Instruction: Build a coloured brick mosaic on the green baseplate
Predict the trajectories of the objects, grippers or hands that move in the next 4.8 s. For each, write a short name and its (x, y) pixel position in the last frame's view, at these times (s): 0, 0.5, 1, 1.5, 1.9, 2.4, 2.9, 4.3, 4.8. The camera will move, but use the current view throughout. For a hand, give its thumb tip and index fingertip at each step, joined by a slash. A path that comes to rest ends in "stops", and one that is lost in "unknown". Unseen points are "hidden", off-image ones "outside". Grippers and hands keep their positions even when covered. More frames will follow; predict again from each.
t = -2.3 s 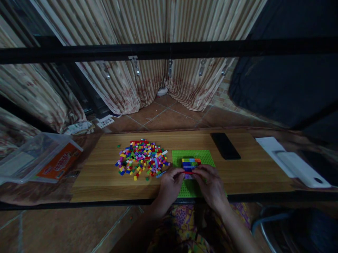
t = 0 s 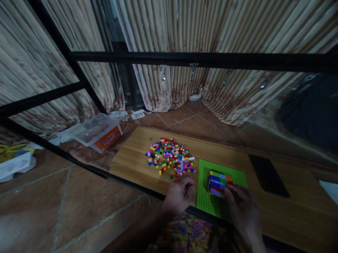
left hand: (192, 187)/(195, 189) (167, 171)/(170, 165) (159, 156)/(163, 150) (162, 153)/(164, 150) (163, 151)/(165, 151) (197, 185)/(197, 181) (184, 175)/(181, 171) (209, 179)/(209, 186) (213, 177)/(209, 184)
right hand: (227, 190)/(227, 187) (213, 188)/(216, 176) (215, 183)/(220, 175) (225, 181)/(225, 174) (226, 190)/(226, 178) (220, 190)/(227, 182) (219, 195)/(228, 184) (220, 199)/(226, 186) (221, 198)/(226, 186)

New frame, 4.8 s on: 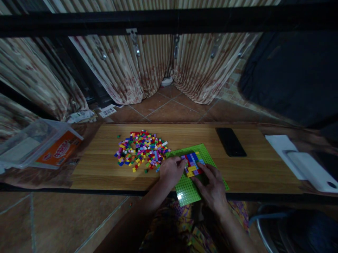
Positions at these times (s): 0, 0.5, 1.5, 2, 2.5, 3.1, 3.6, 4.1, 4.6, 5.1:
left hand: (185, 160)/(184, 167) (185, 160)/(184, 167) (185, 158)/(188, 164) (190, 161)/(194, 158) (190, 158)/(195, 156) (189, 157)/(193, 155) (192, 156)/(194, 156) (192, 166)/(195, 157) (193, 166)/(192, 155) (159, 175)/(160, 168)
right hand: (194, 177)/(198, 164) (194, 177)/(198, 164) (216, 176)/(215, 168) (207, 161)/(202, 154) (206, 157)/(199, 151) (206, 157)/(199, 150) (207, 159)/(200, 152) (206, 161)/(200, 157) stops

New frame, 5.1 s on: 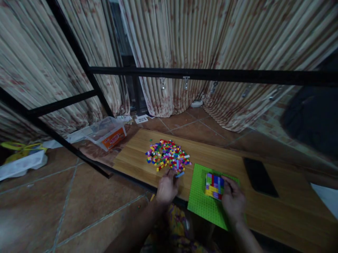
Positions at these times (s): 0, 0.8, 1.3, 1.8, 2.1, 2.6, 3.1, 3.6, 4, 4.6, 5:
long light blue brick: (180, 174) (204, 195) (185, 178) (177, 174) stops
small green brick: hidden hidden hidden hidden hidden hidden (193, 153) (218, 170) (212, 181) hidden hidden
left hand: (178, 181)/(179, 175) (196, 195)/(199, 196) (181, 181)/(184, 181) (174, 175)/(178, 172) (173, 177)/(178, 172) (173, 177)/(178, 173) (173, 177)/(177, 173) (173, 174)/(176, 172) stops
right hand: (226, 184)/(221, 178) (244, 199)/(241, 194) (221, 209)/(216, 203) (201, 170)/(197, 167) (192, 158)/(186, 156) (191, 156)/(185, 156) (192, 155)/(191, 154) (221, 174)/(220, 169) (215, 182)/(212, 180) (212, 184)/(207, 183) (211, 184)/(207, 184)

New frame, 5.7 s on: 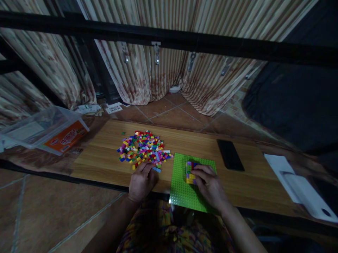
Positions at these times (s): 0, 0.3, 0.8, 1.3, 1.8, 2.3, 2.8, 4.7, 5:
left hand: (152, 170)/(155, 168) (152, 170)/(155, 167) (152, 170)/(156, 167) (152, 170)/(156, 167) (149, 174)/(155, 165) (152, 176)/(156, 175) (152, 175)/(157, 175) (186, 181)/(190, 172) (185, 181)/(190, 171)
right hand: (196, 175)/(189, 174) (201, 175)/(191, 171) (201, 180)/(189, 174) (194, 176)/(185, 169) (168, 164)/(162, 163) (166, 158)/(162, 158) (168, 152)/(165, 153) (187, 207)/(180, 209) (180, 209)/(176, 210)

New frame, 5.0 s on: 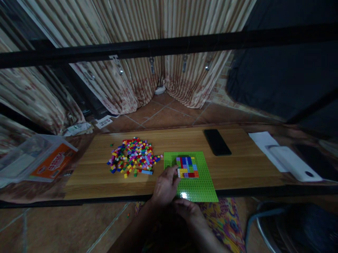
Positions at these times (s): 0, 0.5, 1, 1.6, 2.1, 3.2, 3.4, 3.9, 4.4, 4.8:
long white brick: hidden (177, 203) (176, 206) (175, 208) (174, 211) hidden hidden hidden hidden hidden
left hand: (177, 178)/(179, 167) (179, 180)/(183, 174) (179, 183)/(182, 174) (146, 176)/(149, 171) (150, 172)/(153, 168) (135, 162)/(135, 155) (150, 155)/(149, 145) (140, 163)/(140, 156) (141, 158)/(143, 153) (142, 159)/(142, 156)
right hand: (173, 206)/(172, 207) (165, 213)/(167, 220) (163, 218)/(167, 223) (168, 208)/(172, 213) (178, 207)/(176, 212) (176, 160)/(179, 153) stops

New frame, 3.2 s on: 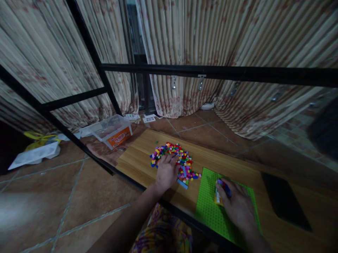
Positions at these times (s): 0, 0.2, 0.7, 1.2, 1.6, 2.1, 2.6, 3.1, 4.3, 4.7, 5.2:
cream white brick: hidden hidden hidden hidden hidden (182, 162) (181, 174) (179, 172) (186, 179) (186, 175) (179, 167)
small yellow brick: hidden hidden hidden hidden hidden hidden (181, 175) (178, 172) hidden (175, 172) (172, 172)
left hand: (174, 166)/(176, 159) (190, 166)/(192, 157) (178, 169)/(179, 162) (179, 165)/(182, 161) (180, 166)/(181, 163) (178, 166)/(183, 159) (181, 178)/(184, 168) (180, 173)/(178, 173) (182, 175)/(182, 180) (175, 168)/(178, 177) (173, 170)/(174, 173)
right hand: (217, 187)/(220, 180) (218, 187)/(221, 181) (218, 188)/(220, 181) (217, 188)/(220, 181) (218, 187)/(221, 181) (218, 186)/(221, 180) (184, 173)/(181, 173) (181, 170)/(180, 176) (182, 179)/(180, 182) (182, 175)/(179, 177) (180, 169)/(179, 162)

